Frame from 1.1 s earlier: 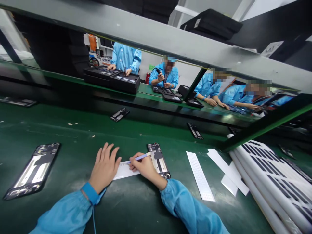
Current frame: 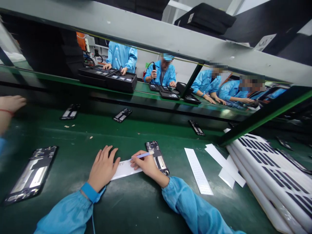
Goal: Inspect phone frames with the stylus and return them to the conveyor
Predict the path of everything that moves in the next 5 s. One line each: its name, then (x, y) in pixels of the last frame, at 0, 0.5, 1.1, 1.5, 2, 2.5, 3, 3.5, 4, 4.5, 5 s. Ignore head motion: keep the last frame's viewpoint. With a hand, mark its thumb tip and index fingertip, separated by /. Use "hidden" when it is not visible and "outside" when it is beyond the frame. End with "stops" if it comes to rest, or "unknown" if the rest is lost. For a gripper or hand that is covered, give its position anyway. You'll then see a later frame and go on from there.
purple stylus: (142, 155) (139, 155) (139, 155) (139, 155) (139, 155) (152, 152) (178, 167) (179, 168) (179, 168) (179, 169) (177, 170)
left hand: (118, 158)/(117, 150) (118, 158)/(117, 150) (117, 158)/(117, 150) (118, 158)/(117, 150) (118, 158)/(117, 150) (117, 157)/(116, 149) (155, 182)/(160, 179) (154, 182)/(160, 174) (154, 182)/(163, 174) (155, 183)/(158, 174) (156, 183)/(159, 174)
right hand: (131, 157)/(133, 158) (127, 158)/(129, 160) (128, 158)/(129, 159) (128, 158)/(130, 159) (128, 158)/(129, 159) (144, 153)/(143, 154) (169, 169)/(167, 169) (170, 169)/(167, 169) (169, 169)/(166, 170) (169, 170)/(166, 170) (168, 171)/(165, 172)

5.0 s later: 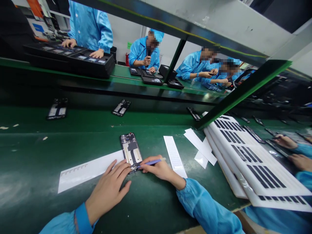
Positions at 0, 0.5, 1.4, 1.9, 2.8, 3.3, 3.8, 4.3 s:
purple stylus: (152, 163) (153, 158) (153, 116) (126, 108) (182, 148) (193, 165) stops
black phone frame: (132, 151) (132, 151) (153, 113) (159, 110) stops
black phone frame: (121, 107) (121, 107) (121, 107) (128, 105) (135, 154) stops
left hand: (128, 181)/(133, 170) (128, 180)/(133, 169) (123, 178)/(128, 167) (122, 174)/(127, 164) (130, 174)/(136, 162) (171, 177)/(176, 168) stops
right hand: (141, 166)/(139, 166) (144, 158)/(141, 156) (150, 117)/(153, 113) (119, 111)/(131, 106) (177, 141)/(168, 139) (185, 161)/(182, 163) (181, 162)/(181, 165) (182, 163)/(178, 163)

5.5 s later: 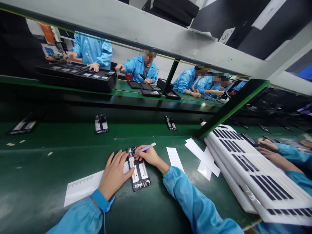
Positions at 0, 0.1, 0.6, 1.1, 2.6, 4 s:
purple stylus: (145, 149) (145, 149) (135, 156) (109, 166) (159, 177) (158, 178)
left hand: (132, 167)/(129, 154) (131, 167)/(130, 155) (122, 178)/(128, 173) (88, 175)/(90, 165) (134, 199)/(140, 186) (135, 199)/(139, 187)
right hand: (135, 151)/(136, 153) (134, 151)/(135, 153) (124, 155)/(127, 156) (94, 170)/(102, 172) (148, 180)/(145, 180) (146, 183)/(146, 181)

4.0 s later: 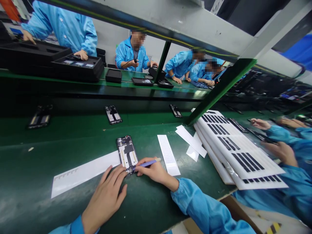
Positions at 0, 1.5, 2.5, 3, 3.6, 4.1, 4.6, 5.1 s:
purple stylus: (147, 164) (149, 124) (129, 153) (191, 159) (192, 161) (193, 161) (194, 162) (192, 159)
black phone frame: (128, 154) (142, 121) (161, 115) stops
black phone frame: (113, 114) (113, 114) (118, 150) (123, 156) stops
left hand: (125, 185)/(128, 174) (119, 181)/(123, 170) (119, 180)/(125, 165) (153, 185)/(163, 173) (172, 178)/(177, 166) (174, 178)/(176, 166) (174, 178)/(176, 166) (171, 189)/(177, 174)
right hand: (135, 169)/(136, 168) (145, 130)/(146, 123) (124, 155)/(129, 151) (182, 157)/(179, 157) (182, 158)/(180, 160) (182, 159)/(180, 160) (183, 159)/(181, 160) (178, 155)/(176, 155)

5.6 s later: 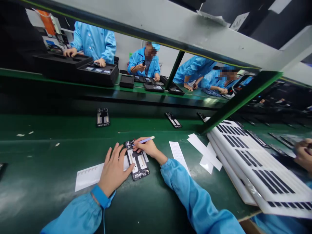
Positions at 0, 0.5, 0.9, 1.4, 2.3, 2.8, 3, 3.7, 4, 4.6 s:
purple stylus: (144, 141) (144, 142) (145, 139) (113, 157) (113, 158) (114, 158) (113, 157) (113, 158) (123, 151) (157, 164)
left hand: (132, 162)/(127, 149) (131, 163)/(127, 149) (130, 163)/(129, 148) (86, 169)/(87, 157) (86, 169)/(87, 158) (86, 169)/(87, 158) (86, 168)/(87, 157) (86, 169)/(87, 158) (85, 168)/(87, 157) (135, 185)/(139, 176)
right hand: (133, 143)/(134, 143) (134, 146)/(134, 146) (133, 139)/(134, 141) (98, 164)/(102, 164) (99, 166)/(103, 164) (101, 165)/(104, 164) (100, 165)/(103, 164) (99, 164)/(103, 163) (111, 154)/(113, 154) (148, 169)/(146, 169)

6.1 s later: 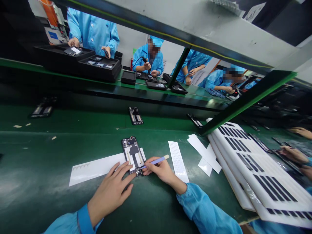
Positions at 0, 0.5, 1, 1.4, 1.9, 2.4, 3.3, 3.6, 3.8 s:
purple stylus: (156, 162) (155, 163) (155, 163) (155, 163) (154, 165) (154, 167) (137, 112) (156, 117) (155, 117)
black phone frame: (134, 155) (134, 155) (134, 155) (134, 155) (134, 155) (134, 155) (132, 115) stops
black phone frame: (136, 115) (136, 115) (136, 115) (136, 115) (136, 115) (136, 115) (136, 115) (152, 113) (148, 114)
left hand: (129, 183)/(137, 174) (129, 183)/(137, 173) (130, 183)/(137, 173) (129, 183)/(139, 173) (129, 184)/(136, 173) (130, 183)/(136, 174) (128, 181)/(129, 172) stops
right hand: (146, 164)/(145, 165) (145, 165)/(144, 166) (145, 165)/(144, 166) (145, 164)/(144, 164) (144, 168)/(143, 169) (143, 170)/(142, 172) (132, 116)/(139, 109) (149, 120)/(156, 115) (148, 121)/(157, 119)

